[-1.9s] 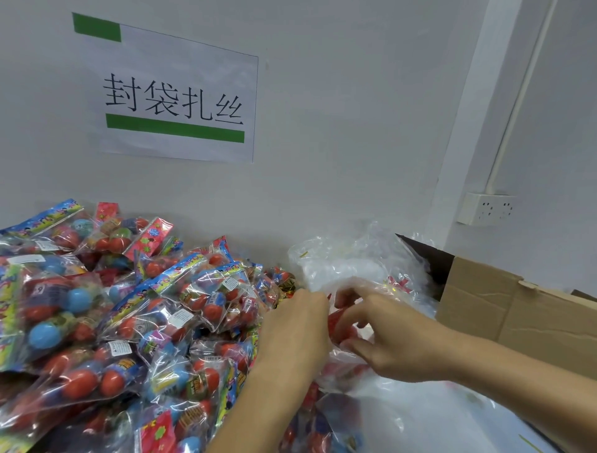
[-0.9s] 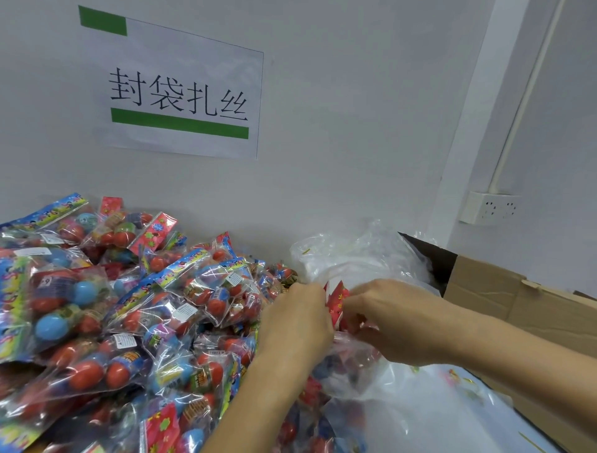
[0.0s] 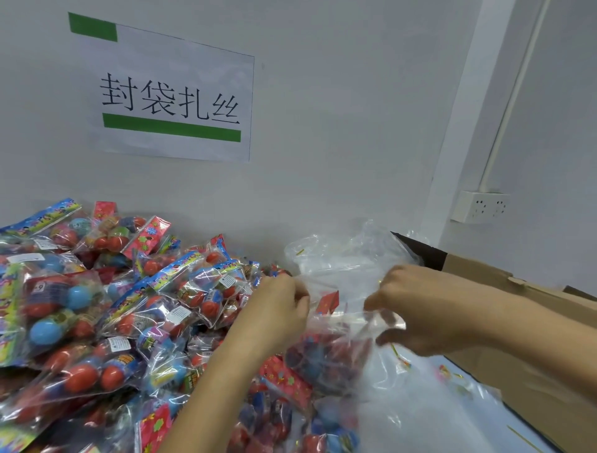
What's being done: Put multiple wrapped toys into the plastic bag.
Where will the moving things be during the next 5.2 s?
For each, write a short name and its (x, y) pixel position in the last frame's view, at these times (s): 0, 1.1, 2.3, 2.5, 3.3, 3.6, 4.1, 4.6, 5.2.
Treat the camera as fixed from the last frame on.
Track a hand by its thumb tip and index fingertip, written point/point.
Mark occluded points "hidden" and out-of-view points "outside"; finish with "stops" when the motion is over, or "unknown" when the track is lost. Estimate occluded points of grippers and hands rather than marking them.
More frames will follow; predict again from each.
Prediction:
clear plastic bag: (334, 344) (335, 316) (320, 298) (317, 308) (326, 322) (318, 330) (323, 329) (322, 325) (320, 347)
bunch of wrapped toy egg packets: (326, 347) (333, 323) (326, 319) (322, 327) (324, 334) (317, 339) (322, 342) (319, 340) (320, 351)
left hand: (302, 289)/(309, 303) (303, 250)/(314, 251) (322, 322)/(308, 301) (324, 320)/(305, 293) (334, 329)/(310, 283) (310, 344)/(305, 306) (345, 328)/(306, 257) (293, 277)/(299, 283) (289, 288)/(317, 284)
right hand: (364, 326)/(361, 314) (395, 254)/(376, 270) (366, 266)/(365, 244) (334, 307)/(333, 285) (336, 312)/(342, 293) (334, 325)/(344, 295) (332, 321)/(345, 291) (346, 314)/(363, 278) (334, 286)/(355, 325)

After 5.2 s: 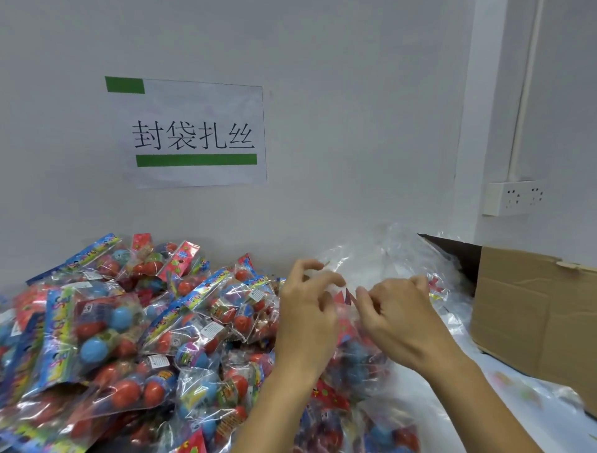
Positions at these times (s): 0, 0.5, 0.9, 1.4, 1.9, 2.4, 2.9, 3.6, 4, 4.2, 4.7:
clear plastic bag: (354, 350) (363, 350) (370, 349) (370, 343) (374, 353) (378, 353) (376, 347) (364, 344) (366, 347) (363, 347) (358, 349)
bunch of wrapped toy egg packets: (354, 355) (361, 353) (368, 352) (368, 348) (373, 356) (377, 356) (375, 353) (364, 355) (366, 356) (363, 357) (358, 357)
left hand: (315, 292)/(343, 286) (329, 299)/(349, 302) (338, 297)/(356, 298) (331, 293)/(344, 289) (342, 303)/(357, 302) (347, 303)/(364, 294) (340, 297)/(355, 283) (324, 284)/(333, 269) (323, 287)/(335, 279) (321, 290)/(330, 293) (327, 280)/(331, 288)
right hand: (361, 285)/(389, 324) (368, 297)/(369, 318) (400, 300)/(386, 314) (405, 290)/(390, 294) (400, 316)/(418, 330) (388, 312)/(411, 328) (397, 301)/(399, 313) (377, 312)/(401, 335) (378, 296)/(392, 316) (379, 307)/(410, 336) (369, 302)/(354, 290)

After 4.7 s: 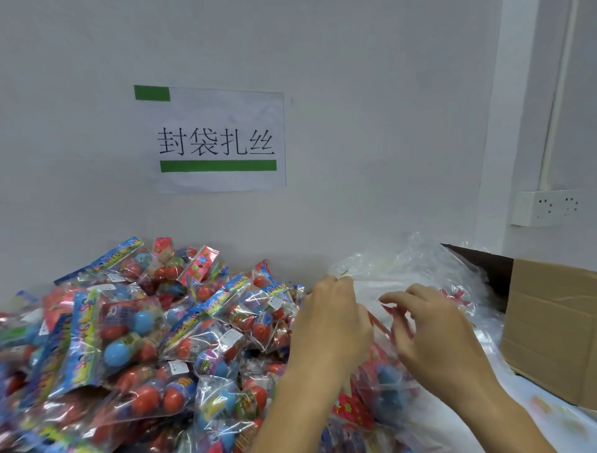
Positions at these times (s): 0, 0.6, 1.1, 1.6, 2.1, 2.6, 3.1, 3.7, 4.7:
clear plastic bag: (382, 364) (381, 343) (380, 346) (382, 354) (374, 357) (370, 353) (368, 354) (369, 363) (361, 357)
bunch of wrapped toy egg packets: (382, 374) (379, 362) (378, 360) (382, 371) (373, 371) (371, 364) (371, 367) (369, 372) (363, 374)
left hand: (350, 290)/(354, 298) (313, 282)/(328, 263) (291, 284)/(296, 263) (405, 325)/(364, 271) (345, 268)/(357, 279) (325, 250)/(326, 241) (304, 267)/(313, 279) (344, 292)/(338, 297) (335, 256)/(336, 267)
right hand: (393, 314)/(378, 301) (459, 292)/(452, 252) (389, 309)/(402, 282) (386, 313)/(380, 292) (374, 306)/(374, 312) (385, 304)/(381, 303) (403, 304)/(400, 302) (404, 317)/(397, 309) (362, 337)/(365, 280)

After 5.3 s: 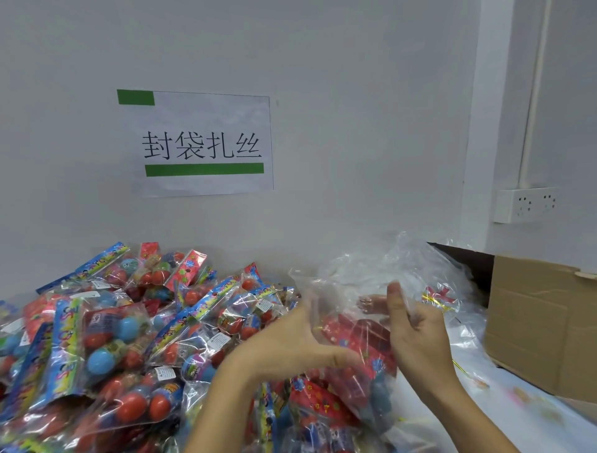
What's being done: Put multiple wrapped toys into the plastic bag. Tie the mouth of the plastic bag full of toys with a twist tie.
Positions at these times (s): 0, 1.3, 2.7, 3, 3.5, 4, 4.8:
clear plastic bag: (356, 355) (338, 353) (344, 371) (342, 371) (347, 347) (353, 374) (356, 362)
bunch of wrapped toy egg packets: (360, 366) (341, 363) (342, 380) (339, 382) (345, 357) (351, 383) (355, 367)
left hand: (368, 359)/(337, 285) (319, 306)/(331, 313) (361, 303)/(353, 329) (353, 295)/(364, 323) (321, 272)/(333, 298) (349, 296)/(357, 312) (334, 279)/(352, 292)
right hand: (391, 284)/(361, 303) (324, 377)/(321, 302) (345, 246)/(360, 255) (353, 235)/(368, 255) (335, 269)/(323, 271) (331, 285)/(332, 285) (325, 264)/(320, 279)

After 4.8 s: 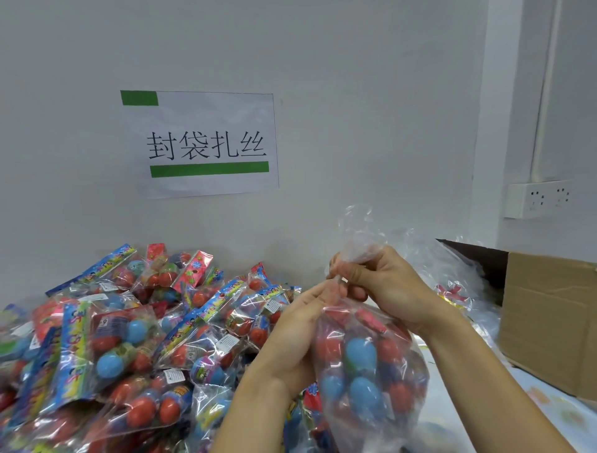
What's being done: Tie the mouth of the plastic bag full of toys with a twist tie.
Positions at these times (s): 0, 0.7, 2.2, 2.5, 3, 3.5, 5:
clear plastic bag: (368, 364) (347, 358) (358, 370) (369, 357) (361, 353) (363, 354) (360, 370)
bunch of wrapped toy egg packets: (368, 369) (346, 360) (355, 375) (369, 360) (359, 355) (361, 354) (358, 375)
left hand: (344, 279)/(363, 292) (317, 280)/(328, 291) (349, 295)/(364, 306) (337, 290)/(356, 299) (330, 280)/(349, 289) (341, 281)/(352, 293) (355, 293)/(368, 297)
right hand: (334, 263)/(329, 279) (339, 252)/(329, 254) (358, 276)/(339, 285) (348, 271)/(335, 279) (338, 261)/(334, 273) (365, 233)/(372, 270) (356, 289)/(346, 285)

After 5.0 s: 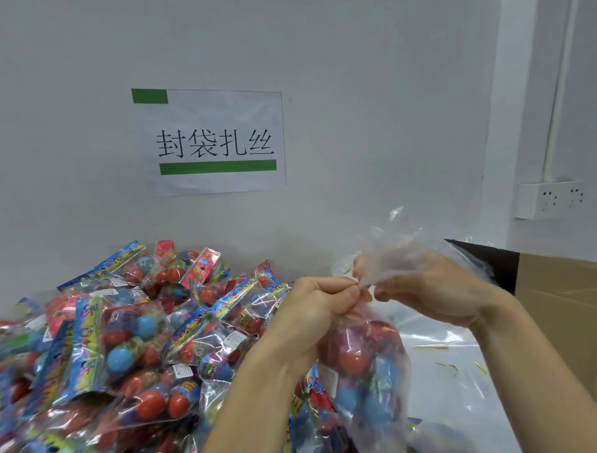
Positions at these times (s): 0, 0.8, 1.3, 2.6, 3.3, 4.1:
clear plastic bag: (368, 369) (374, 361) (359, 366) (386, 358) (389, 362) (383, 353)
bunch of wrapped toy egg packets: (367, 374) (373, 366) (354, 369) (382, 357) (386, 363) (383, 356)
gold twist tie: (448, 366) (448, 366) (448, 366) (450, 366) (411, 308) (371, 285)
left hand: (364, 292)/(377, 296) (365, 287)/(370, 291) (351, 298)/(365, 296) (366, 288)/(372, 283) (372, 287)/(378, 280) (366, 285)/(376, 283)
right hand: (365, 287)/(355, 283) (364, 297)/(364, 299) (356, 268)/(339, 275) (463, 359)/(469, 374) (402, 313)/(409, 308) (363, 293)/(362, 295)

